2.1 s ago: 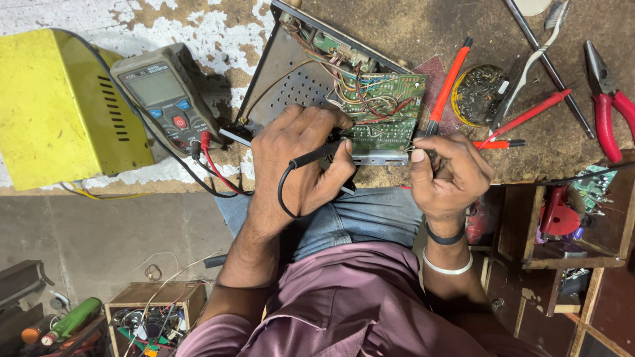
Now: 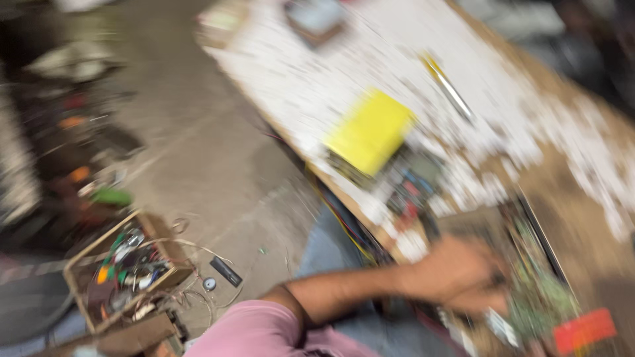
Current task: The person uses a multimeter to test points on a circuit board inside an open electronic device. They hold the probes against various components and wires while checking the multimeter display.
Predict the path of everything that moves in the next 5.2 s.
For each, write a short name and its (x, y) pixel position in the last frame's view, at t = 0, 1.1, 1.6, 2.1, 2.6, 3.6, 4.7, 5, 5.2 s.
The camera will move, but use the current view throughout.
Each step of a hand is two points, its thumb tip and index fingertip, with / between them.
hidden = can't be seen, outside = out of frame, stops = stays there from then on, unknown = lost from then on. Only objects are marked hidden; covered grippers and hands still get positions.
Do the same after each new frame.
left hand: (503, 309)/(506, 279) (513, 261)/(515, 246) stops
right hand: (520, 325)/(527, 325) (534, 301)/(540, 303) (527, 301)/(536, 303) (529, 301)/(536, 304) (530, 302)/(536, 304) (534, 303)/(538, 304) (526, 301)/(530, 304) stops

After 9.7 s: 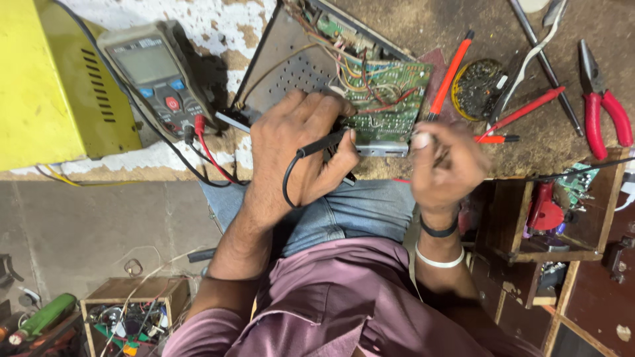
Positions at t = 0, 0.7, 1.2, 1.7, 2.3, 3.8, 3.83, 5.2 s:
right hand: (418, 132)/(420, 125) (429, 131)/(431, 126) stops

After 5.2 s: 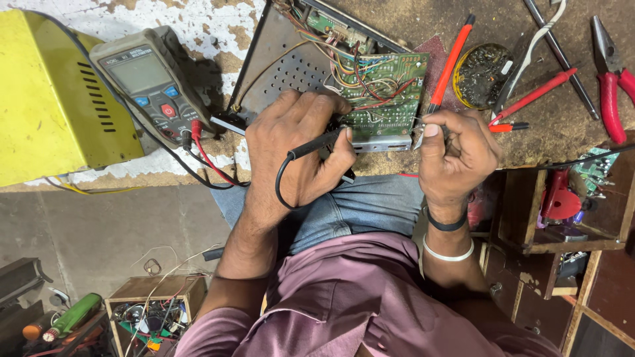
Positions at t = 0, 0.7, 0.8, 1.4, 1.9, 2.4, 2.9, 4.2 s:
right hand: (428, 119)/(433, 118) (428, 120)/(431, 118) (428, 121)/(432, 117) (420, 124)/(426, 121) (430, 121)/(431, 116) (434, 122)/(436, 117) (424, 121)/(426, 119) (415, 124)/(418, 116)

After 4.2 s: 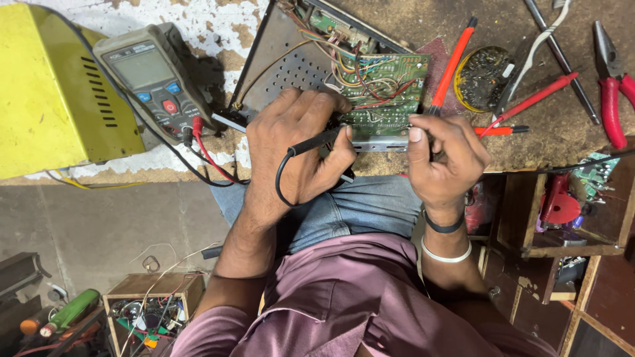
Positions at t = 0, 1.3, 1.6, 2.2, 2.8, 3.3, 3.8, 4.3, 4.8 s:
small black transistor with metal legs: (413, 125) (421, 108) (421, 116) (430, 113) (435, 117) (442, 111) (438, 111) stops
right hand: (418, 124)/(421, 116) (420, 112)/(431, 104) (409, 123)/(427, 104) (427, 117)/(440, 98) (429, 120)/(445, 106) (440, 117)/(453, 105) (433, 112)/(446, 102) (423, 116)/(460, 106) (428, 115)/(454, 111)

